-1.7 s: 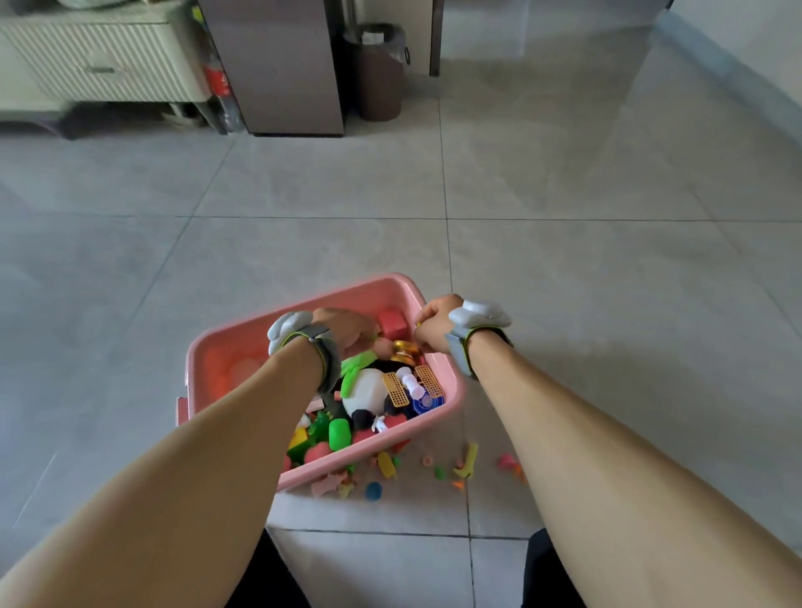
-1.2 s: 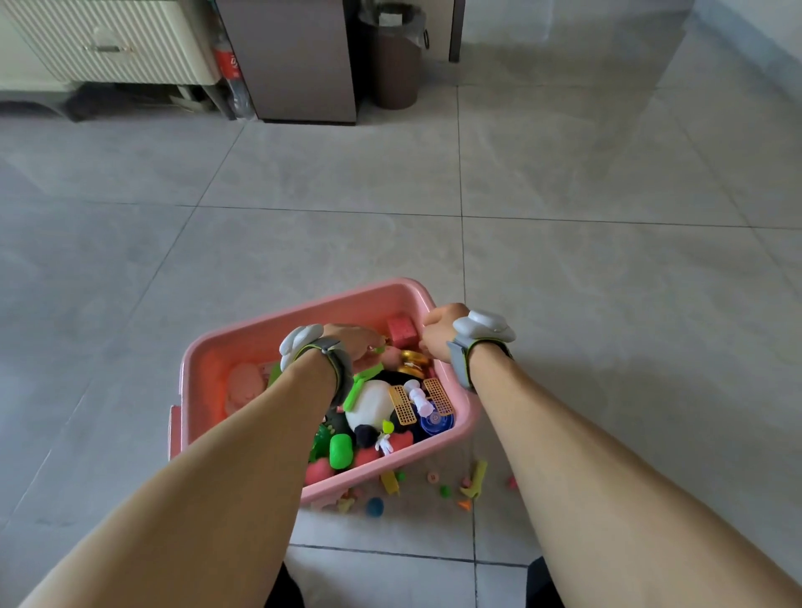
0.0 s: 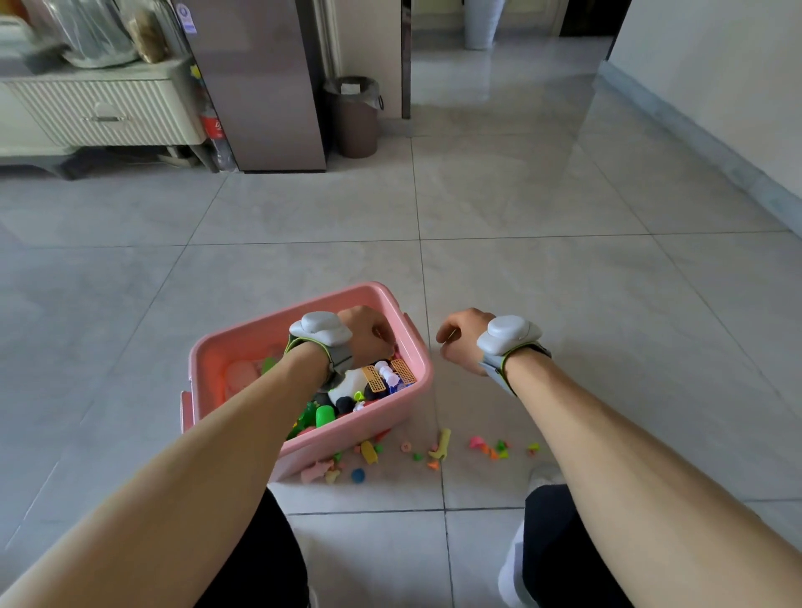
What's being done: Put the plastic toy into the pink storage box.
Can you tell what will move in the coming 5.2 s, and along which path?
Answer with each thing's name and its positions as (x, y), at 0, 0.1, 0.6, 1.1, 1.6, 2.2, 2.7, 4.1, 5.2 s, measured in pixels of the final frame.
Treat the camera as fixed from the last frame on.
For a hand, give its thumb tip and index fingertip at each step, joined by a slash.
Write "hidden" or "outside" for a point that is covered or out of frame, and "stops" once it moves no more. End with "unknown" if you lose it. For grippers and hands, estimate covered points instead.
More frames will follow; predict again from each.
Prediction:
long pale yellow toy piece: (441, 444) (441, 444) (441, 444) (441, 444) (441, 444) (434, 442) (427, 442) (402, 452) (378, 357)
small bright pink toy cup: (476, 443) (476, 443) (476, 443) (476, 443) (476, 443) (463, 456) (454, 460) (431, 484) (420, 362)
left hand: (389, 350)/(393, 347) (397, 364)/(403, 363) (452, 438)/(456, 432) (432, 459)/(440, 459) (446, 451)/(438, 435) (442, 450)/(441, 457) (438, 447)/(437, 456) (415, 457)/(414, 455) (374, 385)/(367, 387)
right hand: (435, 340)/(435, 342) (452, 361)/(446, 356) (490, 430)/(475, 419) (495, 464)/(484, 452) (497, 457)/(487, 447) (474, 453)/(470, 446) (462, 456)/(463, 450) (438, 478)/(435, 470) (420, 375)/(414, 368)

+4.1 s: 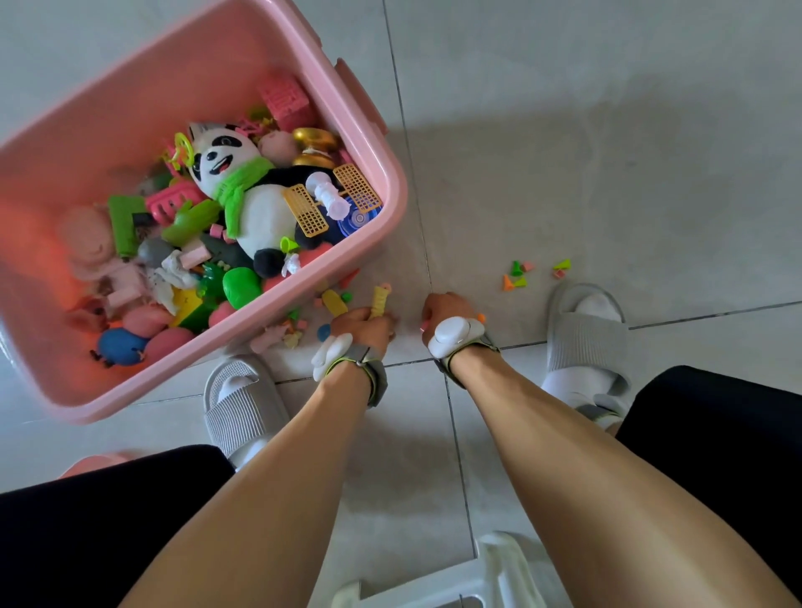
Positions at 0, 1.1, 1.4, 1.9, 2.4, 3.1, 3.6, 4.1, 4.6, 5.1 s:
long pale yellow toy piece: (380, 300) (280, 182) (260, 148) (234, 107) (248, 121) stops
small bright pink toy cup: (424, 326) (371, 190) (321, 151) (306, 82) (296, 93) stops
small pale pink ring: (384, 292) (384, 292) (384, 292) (384, 292) (384, 292) (384, 292) (384, 292) (384, 292) (401, 306) (413, 321)
left hand: (398, 310)/(395, 308) (249, 286)/(235, 293) (225, 220)/(215, 222) (219, 135)/(199, 133) (191, 143)/(212, 130) (302, 313)/(321, 295) (363, 377)/(382, 347) (376, 331)/(387, 288) (378, 316)/(396, 303) (395, 324)/(396, 321)
right hand: (432, 329)/(427, 316) (356, 254)/(331, 244) (276, 188)/(269, 170) (253, 63)/(262, 53) (276, 92)/(251, 91) (390, 302)/(359, 277) (471, 368)/(444, 340) (474, 342)/(457, 325) (469, 330)/(452, 314) (498, 332)/(486, 315)

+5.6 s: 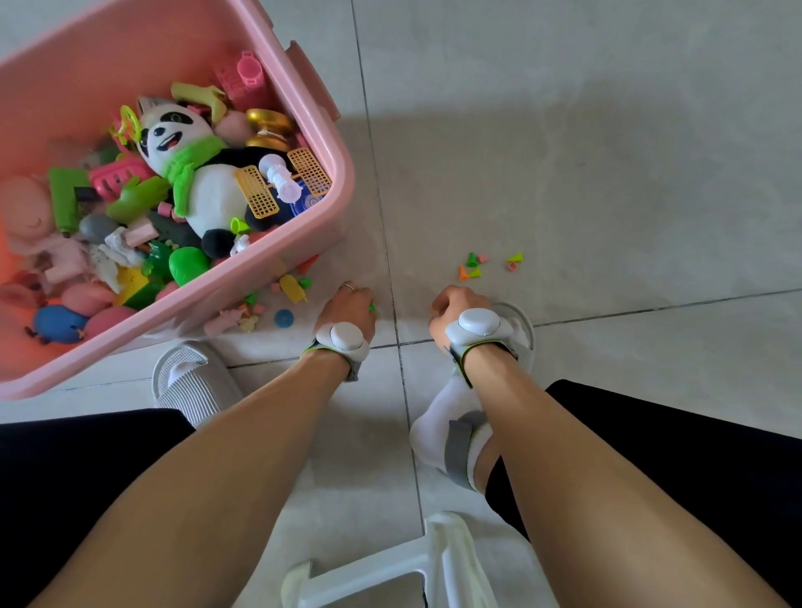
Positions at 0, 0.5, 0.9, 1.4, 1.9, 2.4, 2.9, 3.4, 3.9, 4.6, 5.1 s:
small orange cone: hidden hidden hidden hidden hidden hidden (154, 191) (164, 192) (174, 193) stops
tiny green toy piece: (372, 307) (375, 312) (365, 307) (348, 300) (207, 259) outside hidden hidden hidden hidden hidden
left hand: (364, 307)/(367, 304) (369, 313)/(365, 305) (371, 317)/(379, 312) (378, 322)/(367, 315) (210, 327)/(207, 321) outside (16, 202)/(11, 182) (27, 232)/(76, 210) (214, 368)/(242, 354) (269, 357)/(264, 318) (295, 338)/(288, 302)
right hand: (447, 320)/(439, 304) (434, 316)/(434, 301) (433, 308)/(428, 302) (402, 325)/(397, 324) (283, 274)/(268, 265) (46, 196)/(25, 212) (72, 179)/(63, 160) (114, 202)/(106, 179) (284, 380)/(272, 355) (328, 356)/(318, 339) (325, 337)/(319, 327)

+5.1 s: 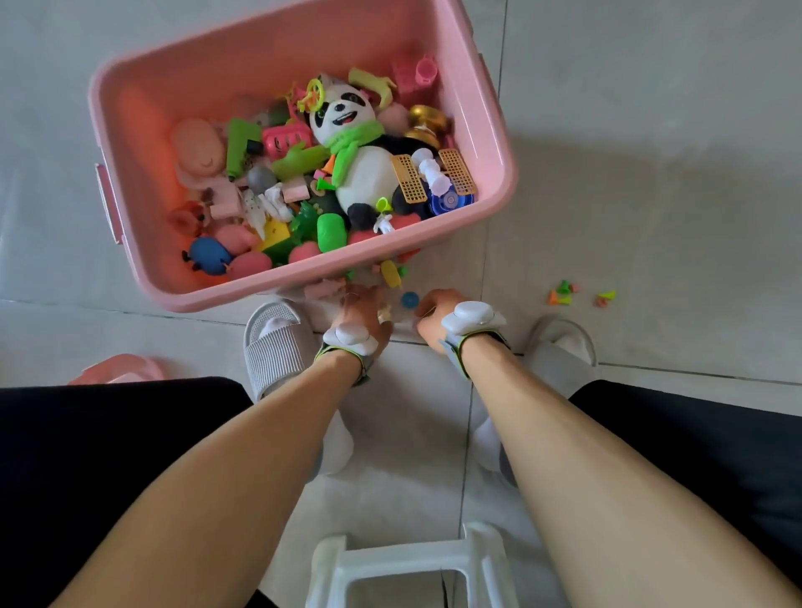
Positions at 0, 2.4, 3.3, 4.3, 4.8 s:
blue toy disc: (410, 300) (357, 302) (388, 301) (338, 65) (383, 39)
small yellow toy block: (390, 273) (391, 298) (434, 296) (441, 67) (425, 64)
left hand: (387, 319)/(385, 285) (371, 307)/(367, 301) (407, 303)/(407, 298) (348, 126)/(352, 117) (389, 81)/(394, 60)
right hand: (425, 325)/(416, 314) (394, 279)/(405, 258) (420, 289)/(428, 312) (412, 89)/(442, 81) (471, 65)/(473, 57)

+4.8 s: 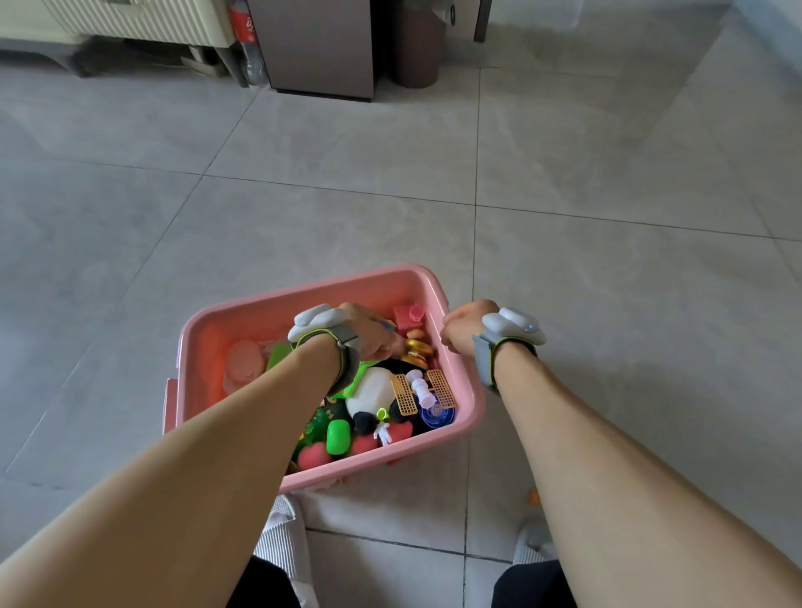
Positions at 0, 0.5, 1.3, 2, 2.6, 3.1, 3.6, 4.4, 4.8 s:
small orange and green toy pieces: (538, 490) (538, 490) (538, 490) (538, 490) (543, 493) (502, 491) (511, 488) (338, 450) hidden
small lime and pink toy piece: (581, 497) (581, 497) (581, 497) (581, 497) (578, 495) (565, 499) (548, 504) (403, 425) hidden
left hand: (392, 341)/(396, 334) (402, 327)/(407, 319) (543, 527)/(543, 512) (537, 523)/(547, 520) (535, 491)/(549, 488) (506, 501)/(510, 498) (520, 497)/(528, 494) (349, 452)/(356, 447) (379, 432)/(383, 423)
right hand: (446, 331)/(448, 320) (461, 334)/(460, 324) (607, 540)/(580, 512) (627, 556)/(612, 527) (583, 522)/(581, 482) (569, 526)/(564, 508) (551, 517)/(560, 509) (402, 444)/(403, 436) (415, 419)/(408, 413)

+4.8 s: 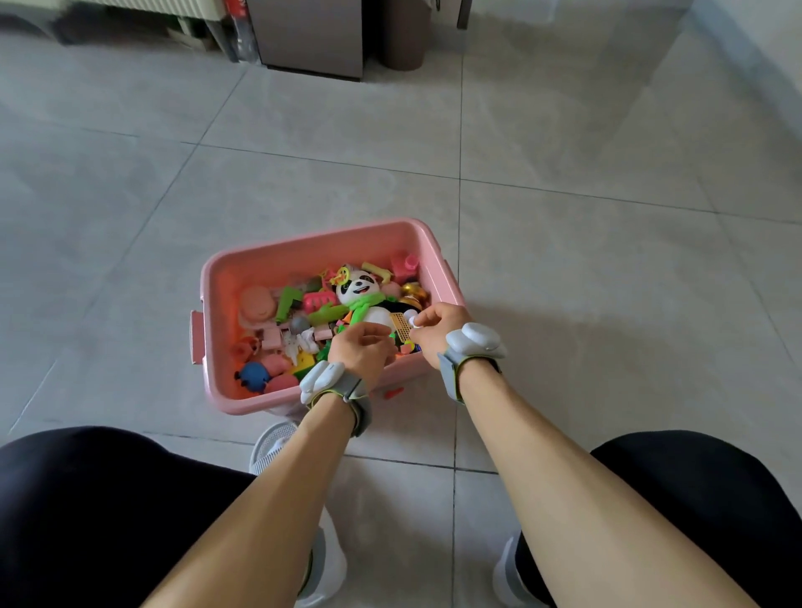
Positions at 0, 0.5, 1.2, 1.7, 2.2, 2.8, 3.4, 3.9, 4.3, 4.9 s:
small lime cone: (522, 422) (522, 422) (522, 422) hidden hidden hidden (454, 406) (428, 367) (348, 360) hidden
small red toy stick: (393, 392) (393, 392) (393, 392) (393, 392) (393, 392) (402, 396) (433, 409) (405, 378) (308, 361) hidden
left hand: (387, 344)/(390, 336) (426, 377)/(432, 376) (481, 435)/(489, 433) (464, 423)/(468, 418) (438, 423)/(439, 415) (409, 414)/(412, 389) (437, 416)/(438, 414) (403, 394)/(410, 387) (314, 370)/(312, 367) (288, 388)/(291, 383)
right hand: (417, 331)/(412, 325) (473, 380)/(459, 372) (545, 441)/(531, 429) (515, 432)/(514, 413) (476, 433)/(475, 426) (452, 418)/(443, 412) (459, 411)/(456, 402) (426, 379)/(428, 368) (339, 369)/(343, 359) (343, 373)/(341, 379)

